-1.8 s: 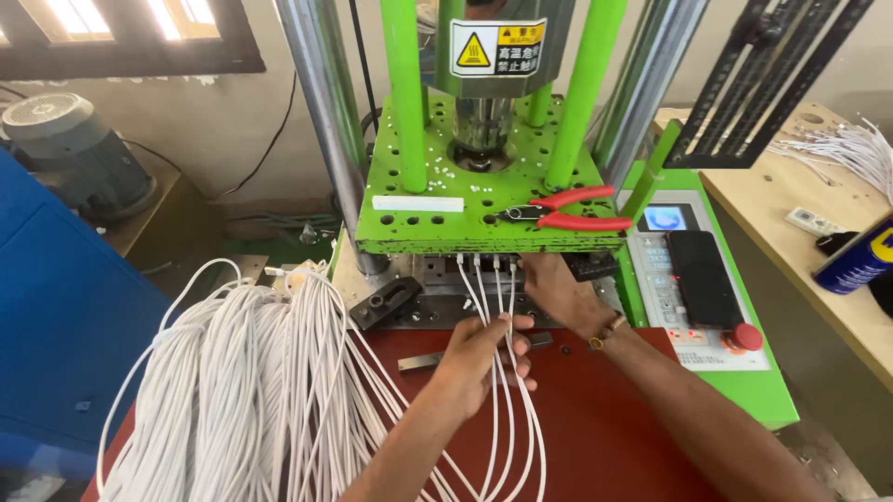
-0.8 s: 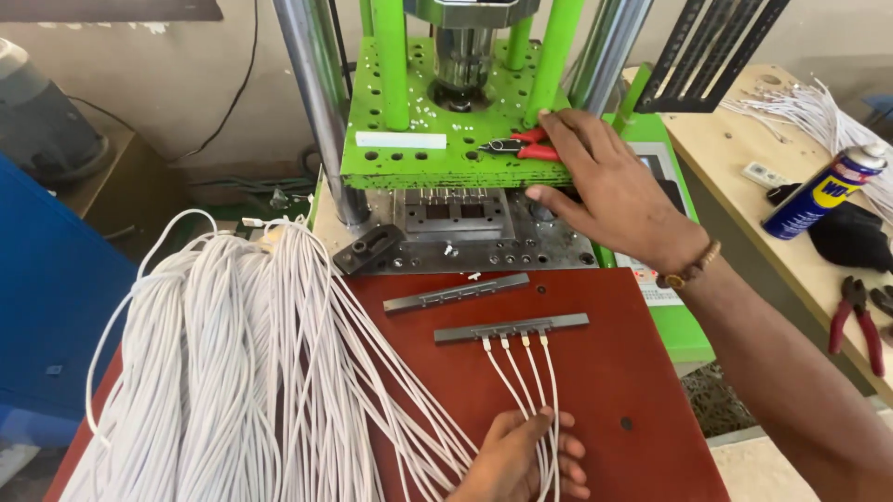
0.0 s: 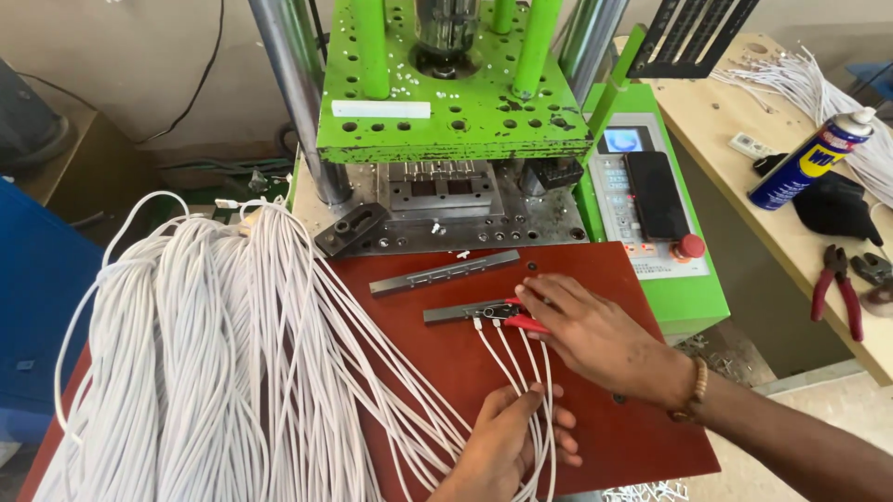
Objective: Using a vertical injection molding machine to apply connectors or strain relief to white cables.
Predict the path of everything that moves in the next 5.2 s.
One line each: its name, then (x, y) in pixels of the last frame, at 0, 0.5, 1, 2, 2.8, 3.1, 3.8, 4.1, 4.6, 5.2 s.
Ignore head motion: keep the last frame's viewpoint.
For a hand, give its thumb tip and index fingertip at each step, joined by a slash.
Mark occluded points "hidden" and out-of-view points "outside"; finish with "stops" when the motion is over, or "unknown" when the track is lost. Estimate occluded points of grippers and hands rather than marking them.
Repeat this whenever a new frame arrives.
red-handled flush cutters: (519, 315) (520, 320) (516, 321) (528, 301) (517, 315) (517, 314) (533, 320) (558, 272) (560, 260) (562, 244)
slotted metal connector bar: (481, 311) (481, 311) (481, 311) (481, 311) (481, 311) (481, 311) (481, 311) (481, 311) (481, 311) (504, 310)
right hand: (538, 339)/(525, 295) (549, 344)/(528, 293) (561, 332)/(520, 285) (534, 325)/(519, 305) (559, 330)/(517, 272) (566, 327)/(520, 275) (534, 342)/(521, 319) (596, 280)/(574, 240) (586, 297)/(545, 264) (567, 315)/(538, 284)

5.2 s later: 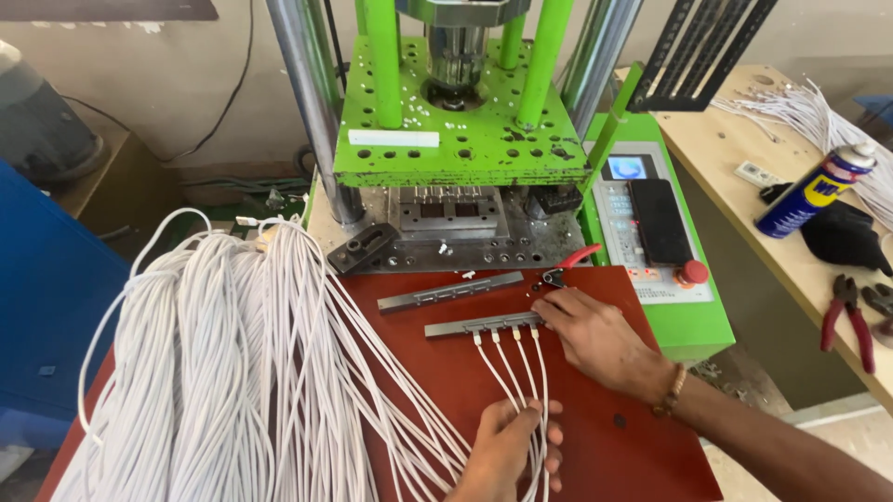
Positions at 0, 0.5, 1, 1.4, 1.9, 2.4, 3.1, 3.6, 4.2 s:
bunch of four white cables: (527, 402) (479, 283) (478, 278) (476, 280) (480, 283) (484, 286) (485, 299) stops
left hand: (535, 404)/(555, 412) (469, 224)/(488, 231) (457, 205)/(473, 210) (456, 213)/(475, 221) (445, 217)/(460, 226) (448, 222)/(452, 230) (441, 210)/(444, 231) stops
right hand: (567, 334)/(537, 303) (501, 201)/(499, 191) (496, 176)/(501, 161) (486, 180)/(489, 162) (488, 213)/(466, 193) (449, 215)/(441, 192) (482, 163)/(473, 164) (472, 163)/(466, 166) (466, 160)/(457, 161)

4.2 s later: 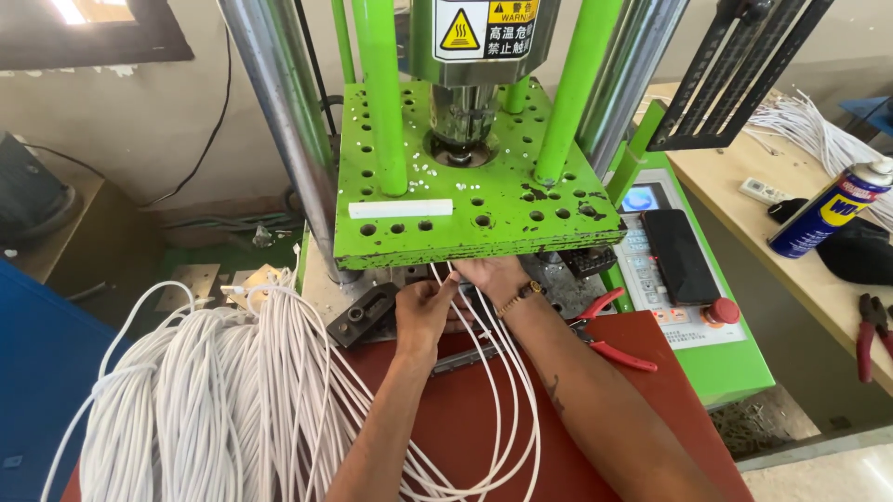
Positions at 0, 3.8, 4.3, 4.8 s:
bunch of four white cables: (502, 365) (518, 428) stops
left hand: (454, 274)/(457, 297) (532, 386)/(498, 316) (544, 446)/(499, 383) outside

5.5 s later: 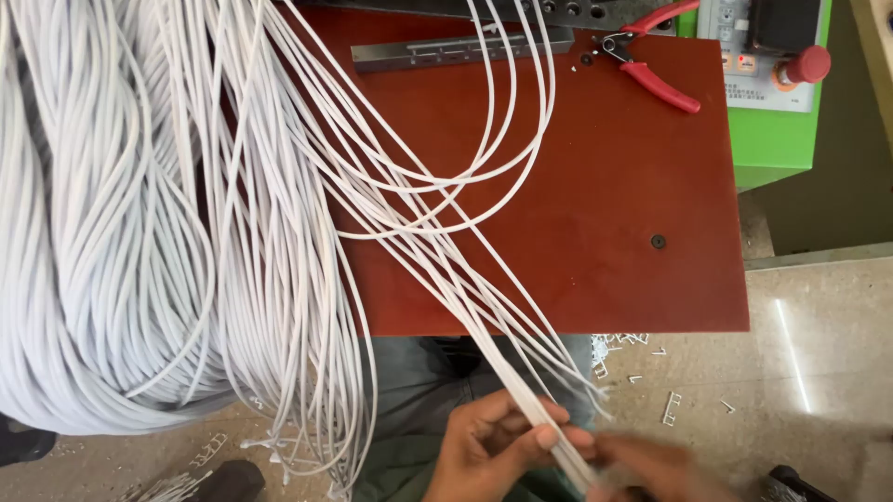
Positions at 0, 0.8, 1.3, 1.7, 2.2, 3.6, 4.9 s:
slotted metal connector bar: (460, 50) (460, 50) (460, 50) (460, 50) (460, 50) (530, 55) (517, 135)
bunch of four white cables: (516, 390) (477, 427) (476, 436) (484, 414) (696, 347) (661, 283) (624, 256)
left hand: (548, 428)/(559, 414) outside/(628, 490) (678, 497)/(650, 493) (705, 428)/(697, 442) (697, 175)/(703, 202) (469, 61)/(478, 48) (491, 150)/(491, 107)
right hand: (616, 451)/(603, 426) outside (744, 459)/(705, 413) (759, 428)/(670, 320) (709, 277)/(709, 234) (658, 159)/(660, 136) (556, 129)/(543, 95)

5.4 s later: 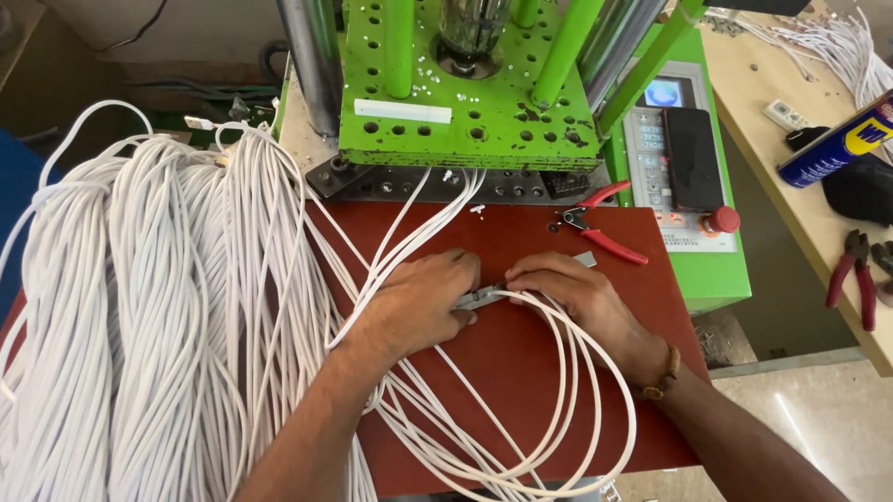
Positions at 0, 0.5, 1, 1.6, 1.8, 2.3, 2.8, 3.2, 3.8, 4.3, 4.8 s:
slotted metal connector bar: (488, 294) (494, 294) (508, 291) (507, 291) (508, 292) (537, 285) (533, 290) (529, 291) (542, 275) (537, 277) (539, 269)
bunch of four white cables: (583, 383) (575, 382) (580, 380) (580, 380) (575, 382) (574, 391) (572, 388) (568, 387) (566, 380) (563, 376) (565, 368)
left hand: (469, 322)/(459, 292) (469, 318)/(461, 289) (474, 321)/(463, 293) (471, 324)/(463, 295) (470, 323)/(463, 295) (472, 323)/(464, 297) (474, 326)/(466, 298) (474, 328)/(469, 298) (464, 306)/(477, 276) (475, 304)/(476, 277) (476, 293)/(493, 272)
right hand: (525, 306)/(512, 282) (522, 301)/(509, 279) (547, 300)/(539, 277) (538, 283)/(533, 270) (538, 289)/(534, 276) (577, 278)/(594, 254) (562, 290)/(555, 275) (559, 282)/(554, 275) (565, 288)/(559, 269) stops

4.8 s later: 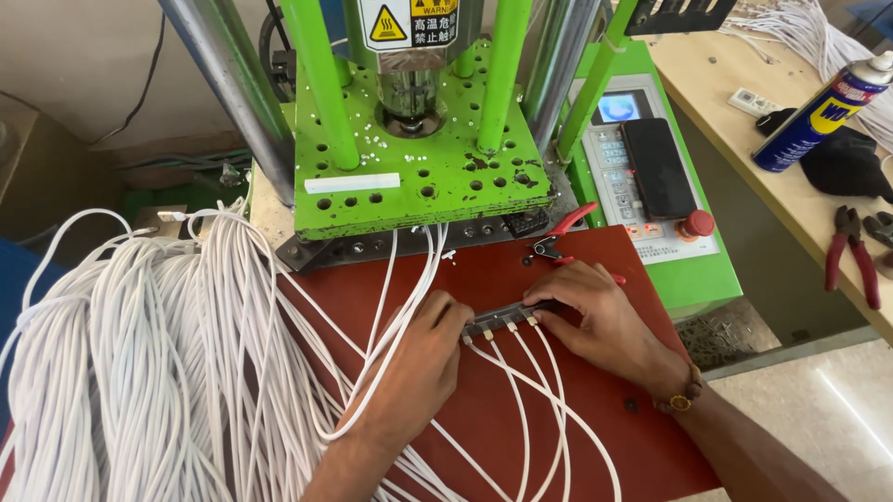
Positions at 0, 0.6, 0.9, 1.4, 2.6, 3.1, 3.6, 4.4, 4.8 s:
left hand: (450, 343)/(464, 319) (471, 337)/(463, 325) (459, 338)/(467, 321) (459, 340)/(466, 324) (455, 343)/(465, 329) (455, 344)/(464, 329) (455, 346)/(463, 329) (312, 401)/(380, 353) (396, 312)/(389, 295)
right hand: (539, 318)/(532, 301) (538, 318)/(532, 300) (540, 317)/(534, 300) (540, 318)/(535, 301) (538, 319)/(533, 302) (539, 319)/(534, 302) (538, 321)/(532, 305) (516, 268)/(509, 246) (420, 176)/(422, 164)

